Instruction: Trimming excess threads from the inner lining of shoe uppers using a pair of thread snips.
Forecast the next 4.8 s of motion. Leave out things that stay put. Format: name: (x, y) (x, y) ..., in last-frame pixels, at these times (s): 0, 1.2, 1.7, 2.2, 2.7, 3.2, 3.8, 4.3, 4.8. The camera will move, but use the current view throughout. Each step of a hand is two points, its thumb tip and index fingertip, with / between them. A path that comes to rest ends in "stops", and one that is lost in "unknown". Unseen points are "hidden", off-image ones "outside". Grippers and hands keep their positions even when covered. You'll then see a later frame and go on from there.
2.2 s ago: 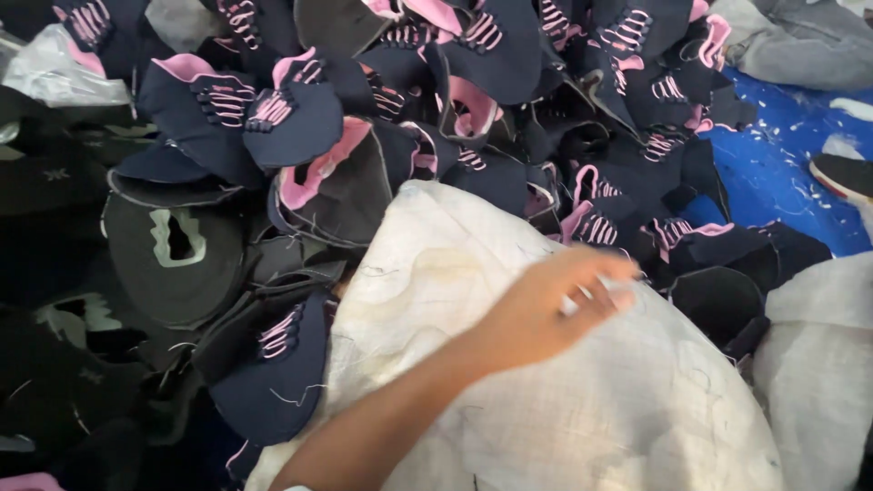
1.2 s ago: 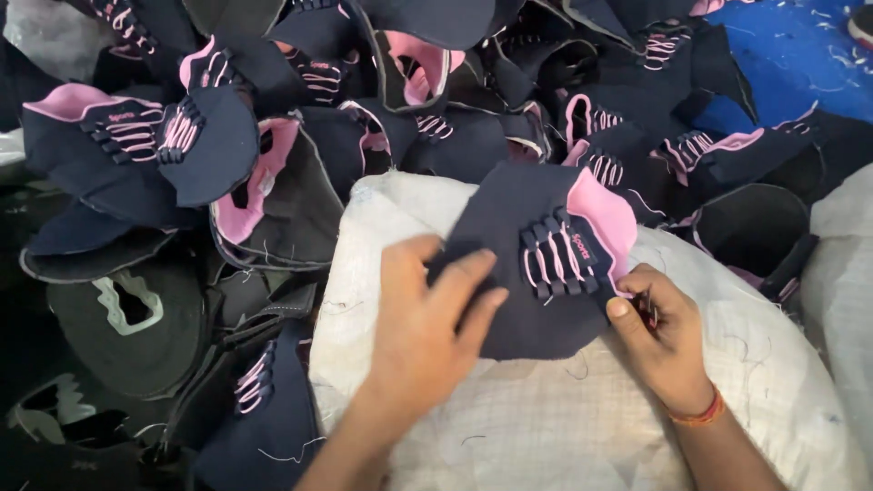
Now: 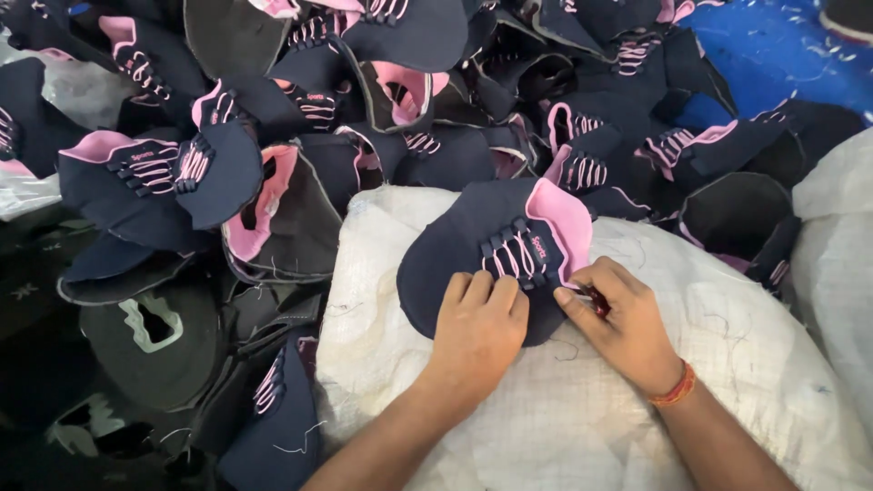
navy shoe upper with pink lining: (494, 262) (479, 312) (487, 321) (495, 365) (485, 358) stops
red-handled thread snips: (589, 297) (594, 323) (595, 328) (605, 336) (598, 336) (601, 335) (594, 356) (573, 365) (577, 363)
left hand: (510, 310)/(510, 305) (551, 332)/(551, 318) (547, 327)/(553, 309) (517, 353)/(528, 342) (533, 368)/(533, 335) (549, 367)/(530, 364) (526, 346)/(525, 345) (513, 351)/(520, 344) (513, 352)/(520, 343)
right hand: (559, 294)/(574, 286) (558, 331)/(571, 319) (567, 337)/(578, 322) (571, 354)/(570, 332) (565, 352)/(561, 329) (568, 352)/(565, 338) (575, 382)/(595, 321) (570, 380)/(576, 348) (574, 380)/(566, 344)

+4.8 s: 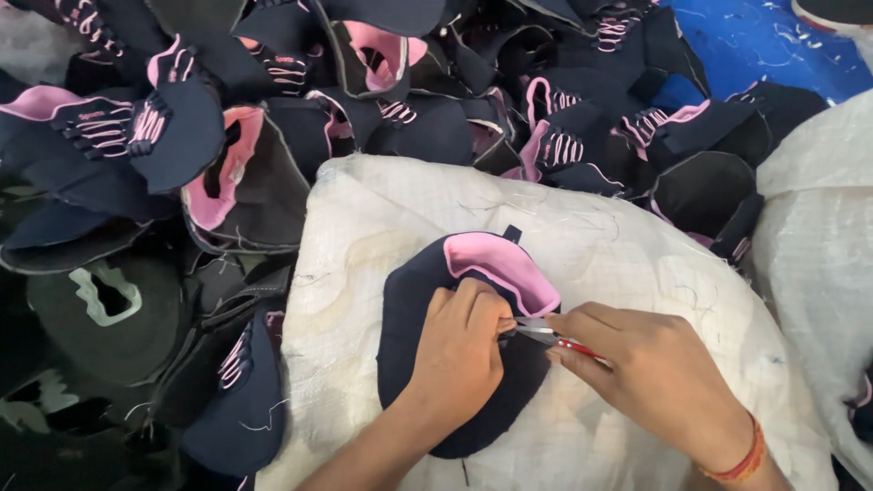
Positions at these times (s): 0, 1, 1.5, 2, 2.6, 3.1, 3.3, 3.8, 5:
navy shoe upper with pink lining: (467, 341) (466, 330) (467, 322) (471, 325) (480, 358) (489, 351) (499, 340) (501, 335) (495, 314)
red-handled thread snips: (559, 340) (564, 312) (553, 319) (578, 294) (572, 324) (584, 318) (604, 310) (588, 299) (584, 279)
left hand: (495, 330)/(503, 320) (408, 277)/(402, 268) (503, 288)/(498, 255) (473, 274)/(483, 257) (493, 281)/(490, 282) (451, 257)/(457, 245) (432, 244)/(428, 225) (489, 287)/(487, 262) (436, 329)/(433, 320)
right hand: (556, 356)/(549, 320) (555, 340)/(552, 296) (531, 311)/(526, 286) (533, 310)/(538, 280) (536, 342)/(533, 300) (535, 329)/(539, 300) (555, 310)/(563, 282) (547, 293)/(559, 270) (547, 274)/(560, 252)

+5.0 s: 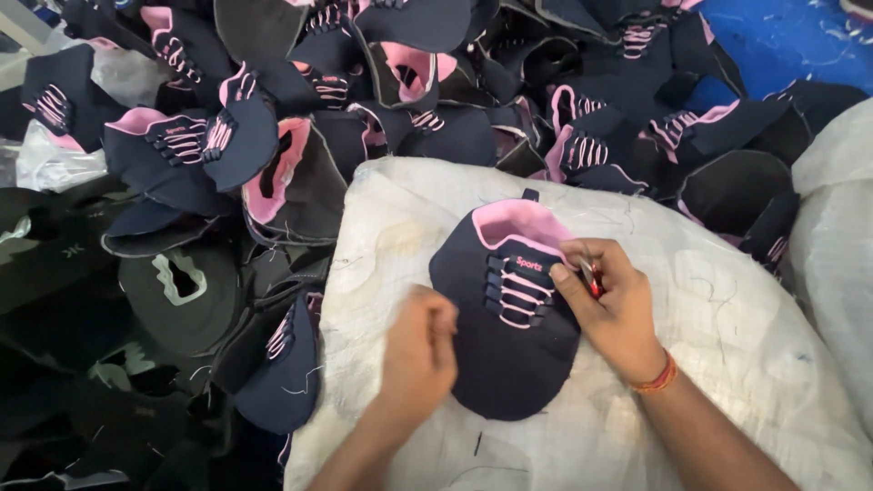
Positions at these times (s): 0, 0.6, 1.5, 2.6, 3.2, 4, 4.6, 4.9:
navy shoe upper with pink lining: (509, 308) (479, 367) (480, 350) (477, 350) (514, 360) stops
red-handled thread snips: (591, 277) (597, 342) (575, 293) (558, 296) (462, 325) (458, 339) (455, 349) (449, 347)
left hand: (454, 319)/(451, 310) (441, 327)/(466, 305) (543, 434)/(544, 369) (428, 312)/(422, 292) (425, 322)/(425, 318) (484, 310)/(500, 269) (447, 288)/(448, 285) (347, 263)/(331, 228)
right hand: (556, 272)/(568, 253) (555, 343)/(549, 319) (525, 298)/(532, 264) (519, 306)/(525, 271) (457, 345)/(472, 319) (458, 362)/(470, 333) (455, 369)/(468, 342) (454, 371)/(459, 337)

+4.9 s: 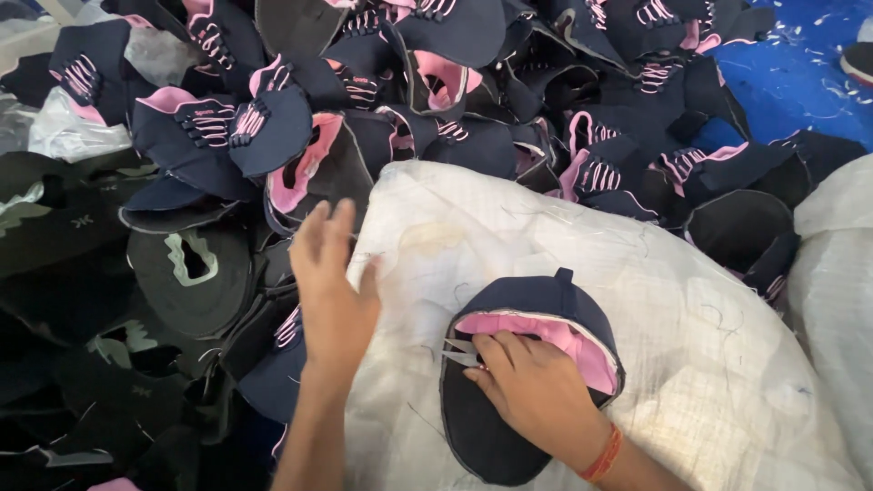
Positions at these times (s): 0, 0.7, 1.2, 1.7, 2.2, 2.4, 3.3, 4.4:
navy shoe upper with pink lining: (529, 378) (527, 381) (534, 378) (540, 379) (544, 379) (545, 378) (537, 369) (494, 362)
red-handled thread snips: (468, 355) (560, 322) (556, 323) (561, 320) (560, 322) (561, 320) (565, 320) (592, 345)
left hand: (377, 260)/(365, 223) (490, 325)/(494, 316) (425, 294)/(422, 275) (465, 316)/(479, 304) (284, 321)/(267, 288) (258, 282)/(247, 278) (433, 354)/(441, 338) (537, 403)/(535, 375)
right hand: (470, 379)/(478, 345) (542, 337)/(570, 310) (534, 333)/(565, 300) (540, 329)/(571, 301) (537, 331)/(572, 298) (540, 330)/(576, 299) (544, 332)/(572, 302) (549, 360)/(560, 301)

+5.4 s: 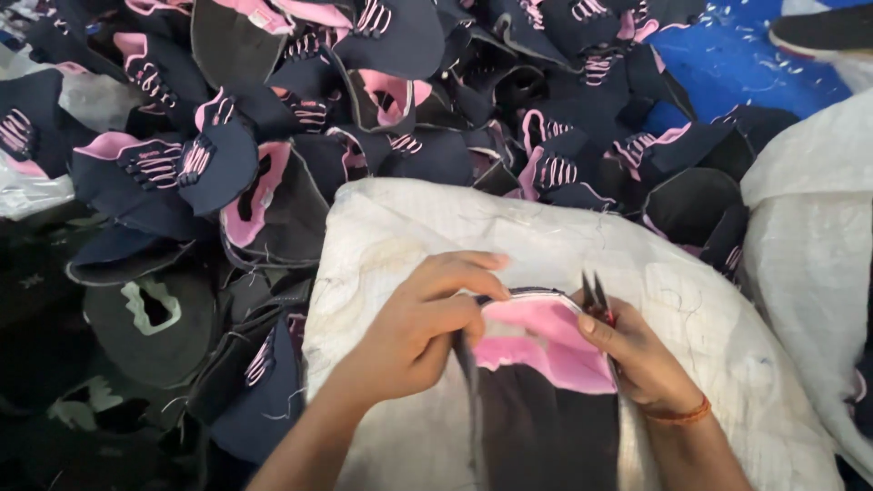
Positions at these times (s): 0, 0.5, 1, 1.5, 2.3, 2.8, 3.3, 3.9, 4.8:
navy shoe upper with pink lining: (543, 396) (552, 282) (551, 281) (523, 314) (526, 292) (553, 290) (546, 287) (537, 283) (530, 264)
red-handled thread snips: (599, 307) (620, 311) (642, 316) (623, 340) (634, 307) (633, 301) (639, 297) (637, 286) (614, 289)
left hand: (450, 329)/(472, 337) (492, 263)/(484, 269) (485, 272)/(475, 264) (477, 259)/(463, 232) (440, 297)/(433, 252) (489, 323)/(508, 291) (479, 303)/(492, 285) (469, 291)/(476, 271) (501, 350)/(509, 323)
right hand: (582, 319)/(566, 310) (638, 294)/(595, 308) (599, 320)/(598, 286) (579, 356)/(574, 326) (603, 304)/(585, 285) (617, 301)/(594, 278) (621, 294)/(601, 275) (616, 282)/(594, 271) (598, 296)/(574, 295)

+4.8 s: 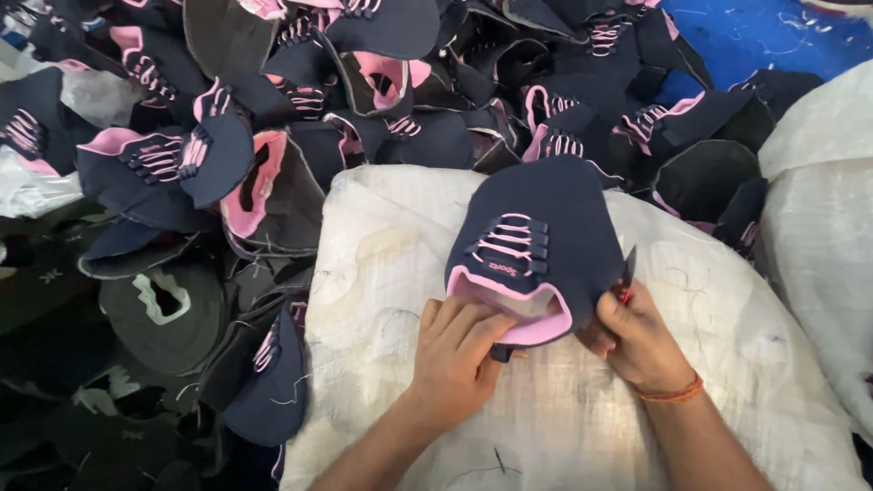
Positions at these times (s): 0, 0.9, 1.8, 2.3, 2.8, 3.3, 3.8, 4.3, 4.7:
navy shoe upper with pink lining: (535, 255) (467, 298) (489, 354) (488, 355) (489, 358) (490, 357) (487, 359) (484, 369) (488, 355)
red-handled thread snips: (626, 280) (658, 269) (580, 297) (582, 294) (578, 295) (576, 297) (569, 297) (569, 303) (576, 307)
left hand: (505, 347)/(511, 320) (346, 311)/(325, 262) (486, 368)/(457, 318) (472, 423)/(477, 404) (447, 367)/(433, 331) (450, 367)/(447, 338) (451, 328)/(445, 303) (454, 281)/(453, 271) (466, 285)/(467, 253)
right hand: (608, 288)/(583, 286) (612, 278)/(604, 269) (542, 308)/(545, 303) (545, 307)/(547, 300) (542, 308)/(548, 300) (538, 311)/(546, 304) (535, 311)/(542, 301) (536, 312)/(543, 308) (540, 322)/(544, 284)

